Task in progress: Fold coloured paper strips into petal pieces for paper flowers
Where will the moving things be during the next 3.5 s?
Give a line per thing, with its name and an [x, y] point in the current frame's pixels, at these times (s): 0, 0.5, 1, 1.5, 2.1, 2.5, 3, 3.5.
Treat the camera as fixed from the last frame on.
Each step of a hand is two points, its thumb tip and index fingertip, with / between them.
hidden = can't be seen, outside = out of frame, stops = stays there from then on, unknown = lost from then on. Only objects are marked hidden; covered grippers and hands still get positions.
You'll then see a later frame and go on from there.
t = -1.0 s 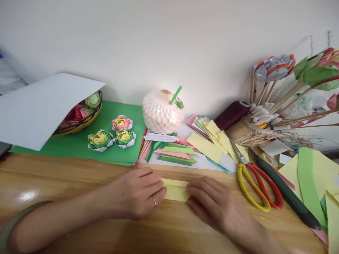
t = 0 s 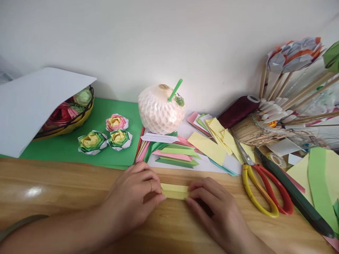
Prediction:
left hand: [163, 189]/[160, 198] [161, 185]/[160, 195] [158, 184]/[157, 193] [162, 183]/[157, 192] [159, 203]/[172, 193] [158, 202]/[171, 193] [154, 198]/[168, 194] [152, 202]/[164, 196]
right hand: [191, 196]/[190, 202] [191, 192]/[189, 199] [190, 190]/[189, 199] [195, 205]/[179, 195] [199, 218]/[180, 199] [193, 222]/[178, 199] [197, 222]/[181, 199] [198, 217]/[183, 203]

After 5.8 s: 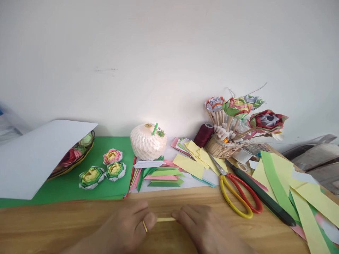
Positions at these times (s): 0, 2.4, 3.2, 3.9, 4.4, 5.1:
yellow folded paper petal: [166, 219] [172, 169] stops
yellow paper strip: [189, 165] [163, 203] [167, 204] [169, 207] stops
right hand: [180, 225]/[175, 229] [179, 218]/[172, 214] [183, 205]/[182, 213] [186, 204]/[182, 197] [185, 203]/[181, 196] [186, 203]/[180, 193]

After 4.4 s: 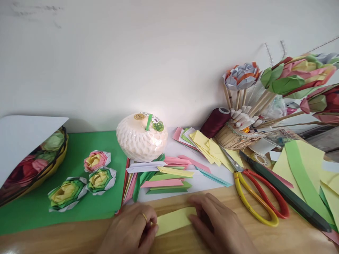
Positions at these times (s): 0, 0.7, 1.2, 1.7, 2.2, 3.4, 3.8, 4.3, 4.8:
yellow paper strip: [174, 220] [174, 221] [176, 219] [177, 217] [175, 220] [177, 215] [178, 216] [177, 230] [174, 218]
left hand: [147, 220]/[151, 229] [147, 220]/[148, 230] [153, 217]/[157, 222] [169, 233]/[176, 221] outside/[162, 230] [152, 252]/[168, 227] [145, 247]/[163, 226] outside/[165, 237] [150, 249]/[159, 233]
right hand: [194, 212]/[188, 204] [195, 213]/[187, 201] [195, 211]/[187, 194] [191, 253]/[175, 229] outside/[186, 228] outside/[189, 218] outside/[194, 224] [191, 245]/[191, 236] [167, 244]/[172, 246]

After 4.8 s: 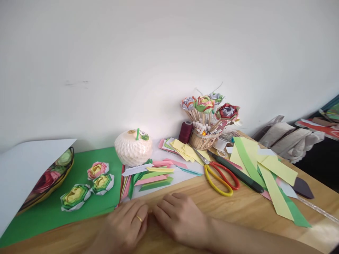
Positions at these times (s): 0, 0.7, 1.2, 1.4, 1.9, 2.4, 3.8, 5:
yellow paper strip: [160, 197] [156, 186] [137, 215] [141, 201] [144, 196] [155, 207] [157, 198] [157, 196]
left hand: [144, 213]/[149, 209] [130, 196]/[131, 200] unknown
right hand: [156, 215]/[160, 219] [178, 183]/[177, 189] [153, 211]/[158, 223] [154, 205]/[158, 218] [158, 200]/[156, 207] [167, 212]/[160, 216] [159, 213]/[161, 222] [162, 206]/[162, 214]

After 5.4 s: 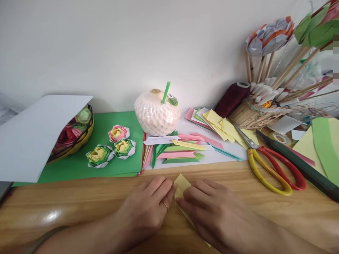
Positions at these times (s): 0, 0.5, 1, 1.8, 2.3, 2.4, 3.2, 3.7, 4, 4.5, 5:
yellow paper strip: [190, 205] [201, 206] [201, 207] [200, 207] [202, 208] [202, 208] [193, 180] [193, 180] [192, 179] [191, 178] [190, 176]
left hand: [174, 193]/[176, 187] [172, 198]/[183, 188] [174, 200]/[183, 188] [173, 196]/[184, 188] [173, 196]/[182, 189] [171, 195]/[182, 189] [178, 206]/[187, 197] [179, 197]/[185, 191] [179, 194]/[182, 190] stops
right hand: [191, 213]/[182, 210] [195, 181]/[191, 177] [195, 180]/[191, 185] [195, 189]/[195, 196] [198, 185]/[193, 189] [206, 186]/[203, 194] [198, 189]/[199, 198] [195, 198]/[199, 205] [191, 202]/[192, 202] [191, 192]/[194, 203] [193, 185]/[194, 196]

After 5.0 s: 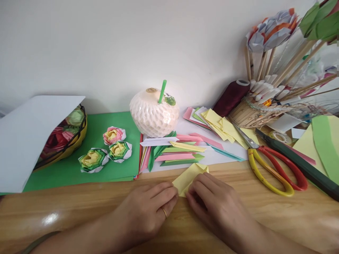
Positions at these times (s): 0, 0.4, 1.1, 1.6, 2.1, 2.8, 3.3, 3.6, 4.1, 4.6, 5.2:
yellow paper strip: [189, 179] [189, 178] [191, 193] [203, 202] [203, 204] [201, 208] [202, 209] [202, 208] [191, 191] [187, 188] [186, 185]
left hand: [176, 200]/[180, 195] [179, 200]/[182, 198] [172, 200]/[179, 191] [173, 204]/[184, 191] [172, 203]/[184, 195] [173, 200]/[185, 190] [176, 201]/[187, 190] [176, 199]/[184, 190] [172, 210]/[176, 196] [175, 206]/[175, 202] [174, 191]/[174, 198]
right hand: [192, 189]/[193, 200] [192, 188]/[193, 200] [196, 212]/[190, 212] [198, 180]/[197, 186] [194, 177]/[193, 181] [203, 189]/[196, 195] [198, 192]/[199, 197] [201, 190]/[197, 194] [217, 191]/[214, 198] [207, 192]/[211, 201] [205, 189]/[206, 198]

